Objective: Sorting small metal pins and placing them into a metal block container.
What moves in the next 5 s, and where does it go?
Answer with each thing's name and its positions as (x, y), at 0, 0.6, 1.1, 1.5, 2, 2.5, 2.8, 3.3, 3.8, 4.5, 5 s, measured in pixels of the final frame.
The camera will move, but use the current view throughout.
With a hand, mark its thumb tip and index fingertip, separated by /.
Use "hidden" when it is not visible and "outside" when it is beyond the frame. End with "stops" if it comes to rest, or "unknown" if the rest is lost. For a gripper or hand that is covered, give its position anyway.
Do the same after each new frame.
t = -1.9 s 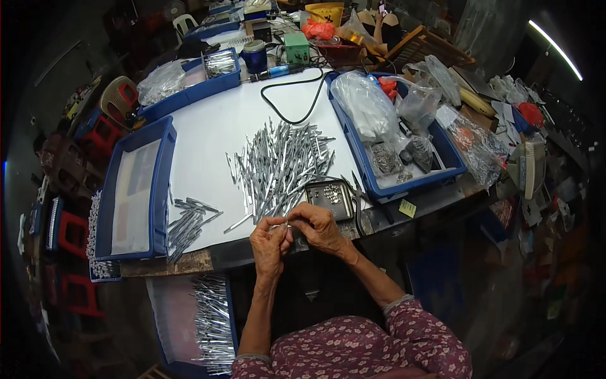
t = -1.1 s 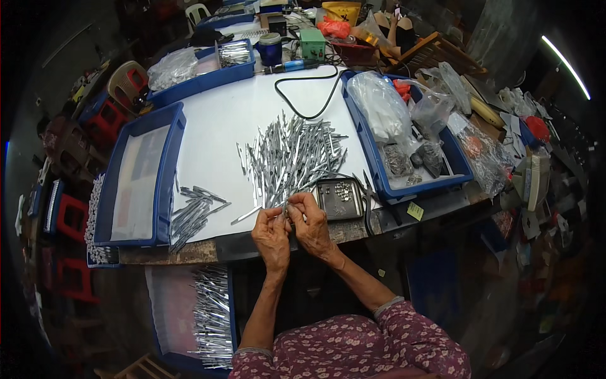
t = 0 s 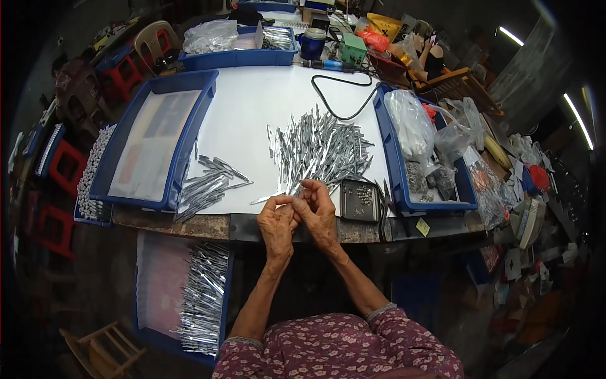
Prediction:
thin silver metal strip: (297, 194) (295, 198) (274, 171) (276, 148) hidden hidden hidden hidden hidden hidden hidden
thin silver metal strip: hidden hidden hidden hidden hidden (231, 189) (236, 186) (246, 180) (272, 173) (322, 203) (320, 201)
left hand: (292, 203)/(295, 202) (288, 206)/(290, 206) (271, 178)/(274, 170) (270, 169)/(276, 155) (247, 184)/(249, 174) (220, 200)/(223, 193) (230, 187)/(232, 182) (233, 184)/(238, 179) (264, 175)/(264, 176) (317, 206)/(319, 202) (316, 208)/(318, 204)
right hand: (298, 198)/(302, 187) (299, 194)/(300, 183) (345, 192)/(344, 182) (369, 199)/(367, 193) (361, 204)/(360, 200) (361, 200)/(361, 197) (363, 195)/(365, 195) (365, 193)/(361, 190) (363, 195)/(360, 194) (330, 201)/(329, 194) (326, 202)/(329, 198)

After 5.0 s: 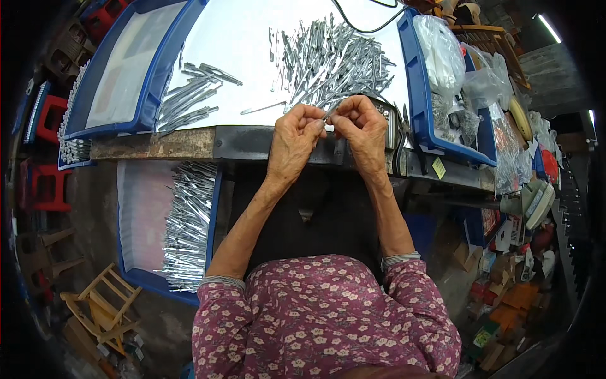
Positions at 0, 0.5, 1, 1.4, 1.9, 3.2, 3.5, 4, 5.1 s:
thin silver metal strip: (328, 114) (327, 117) (328, 117) (329, 120) (320, 123) (313, 123) (311, 124) (313, 125) (321, 123)
left hand: (323, 121)/(325, 117) (322, 122)/(322, 120) (325, 127)/(322, 125) (323, 128)/(323, 124) (310, 127)/(313, 124) (309, 130)/(311, 126) (309, 128)/(312, 126) (307, 132)/(311, 128) (312, 132)/(316, 131)
right hand: (336, 116)/(340, 111) (334, 116)/(340, 113) (335, 117)/(342, 116) (336, 122)/(343, 115) (351, 125)/(350, 112) (375, 112)/(378, 111) (353, 119)/(353, 119) (319, 129)/(324, 125) (325, 129)/(335, 108)

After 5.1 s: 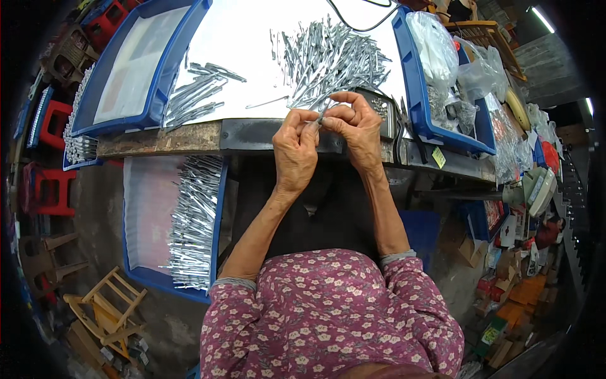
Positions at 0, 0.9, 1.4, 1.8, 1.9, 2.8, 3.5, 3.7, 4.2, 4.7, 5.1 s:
thin silver metal strip: (322, 114) (311, 108) (308, 109) (308, 105) (309, 104) (306, 100) (303, 108) (306, 102) (282, 71) hidden hidden
left hand: (314, 122)/(317, 121) (305, 115)/(308, 112) (301, 114)/(305, 112) (300, 110)/(305, 107) (303, 110)/(307, 108) (303, 111)/(303, 106) (298, 114)/(299, 114) (299, 114)/(300, 114) (277, 92)/(282, 77) (286, 97)/(292, 87) (225, 85)/(230, 74)
right hand: (326, 119)/(335, 100) (317, 111)/(321, 96) (315, 109)/(316, 97) (315, 105)/(316, 97) (315, 104)/(317, 97) (315, 97)/(306, 95) (308, 101)/(312, 86) (314, 97)/(313, 88) (379, 122)/(381, 118) (374, 122)/(379, 121) (377, 116)/(381, 116)

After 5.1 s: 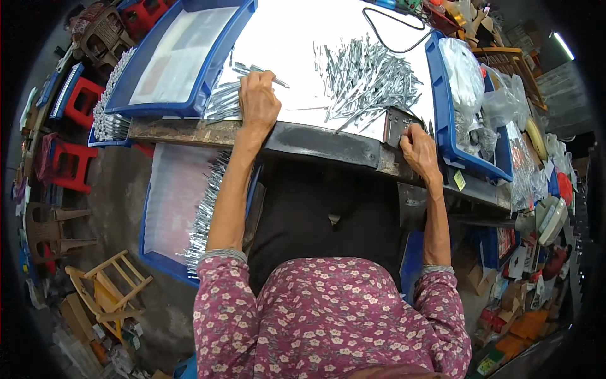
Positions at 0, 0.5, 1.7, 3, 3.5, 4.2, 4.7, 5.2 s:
thin silver metal strip: hidden (291, 81) (332, 81) (377, 137) (375, 139) stops
left hand: (268, 88)/(274, 79) (287, 80)/(290, 75) (333, 83)/(340, 79) (375, 144)/(374, 140) (373, 146)/(371, 144) (375, 155)/(370, 151) (374, 155)/(372, 155) (369, 153)/(367, 153)
right hand: (406, 135)/(410, 136) (407, 135)/(411, 136) (412, 134)/(408, 129) (381, 141)/(384, 133) (380, 143)/(382, 135) (382, 149)/(385, 144) (380, 149)/(385, 142) (377, 148)/(385, 135)

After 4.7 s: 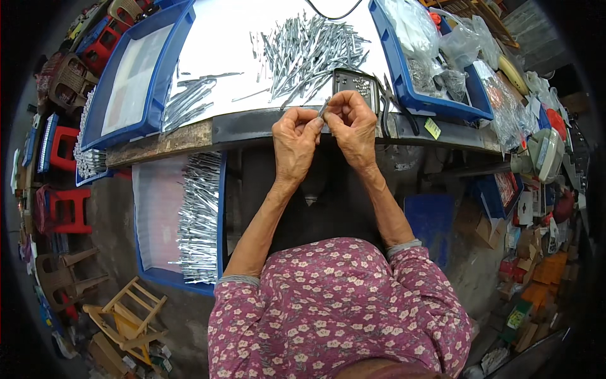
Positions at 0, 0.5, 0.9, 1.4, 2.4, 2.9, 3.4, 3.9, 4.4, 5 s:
left hand: (321, 120)/(319, 120) (314, 119)/(312, 120) (310, 117)/(310, 116) (315, 113)/(315, 106) (316, 115)/(320, 110) (317, 112)/(320, 109) (314, 109)/(318, 106) (310, 108)/(315, 104) (316, 106)/(319, 102) (323, 103)/(325, 99)
right hand: (326, 113)/(330, 104) (322, 112)/(327, 97) (323, 104)/(323, 94) (330, 95)/(328, 95) (365, 87)/(366, 85) (360, 86)/(365, 84) (358, 89)/(362, 85) (348, 93)/(349, 93) (326, 106)/(328, 98) (332, 102)/(335, 95)

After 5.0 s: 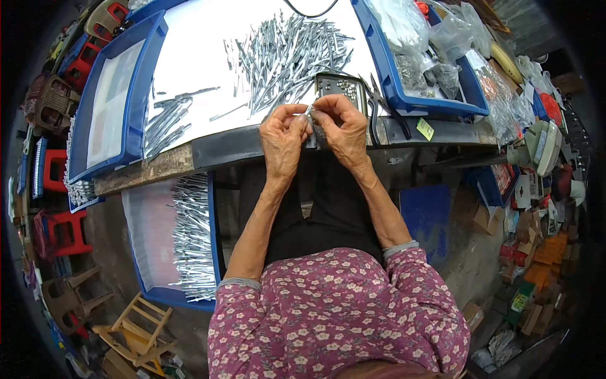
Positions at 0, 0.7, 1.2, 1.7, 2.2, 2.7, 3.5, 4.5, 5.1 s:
thin silver metal strip: (309, 110) (319, 96) (322, 88) (334, 85) (331, 89) (328, 85) (314, 86) (242, 77) hidden
left hand: (305, 116)/(308, 110) (313, 106)/(316, 103) (316, 96)/(320, 94) (327, 94)/(329, 90) (324, 96)/(326, 92) (321, 98)/(323, 93) (309, 99)/(311, 95) (240, 93)/(243, 83) (197, 90)/(200, 88)
right hand: (315, 113)/(318, 106) (323, 100)/(330, 85) (328, 91)/(330, 84) (339, 82)/(337, 82) (336, 83)/(331, 83) (329, 88)/(335, 78) (315, 87)/(316, 75) (333, 102)/(333, 88) (367, 102)/(365, 92)

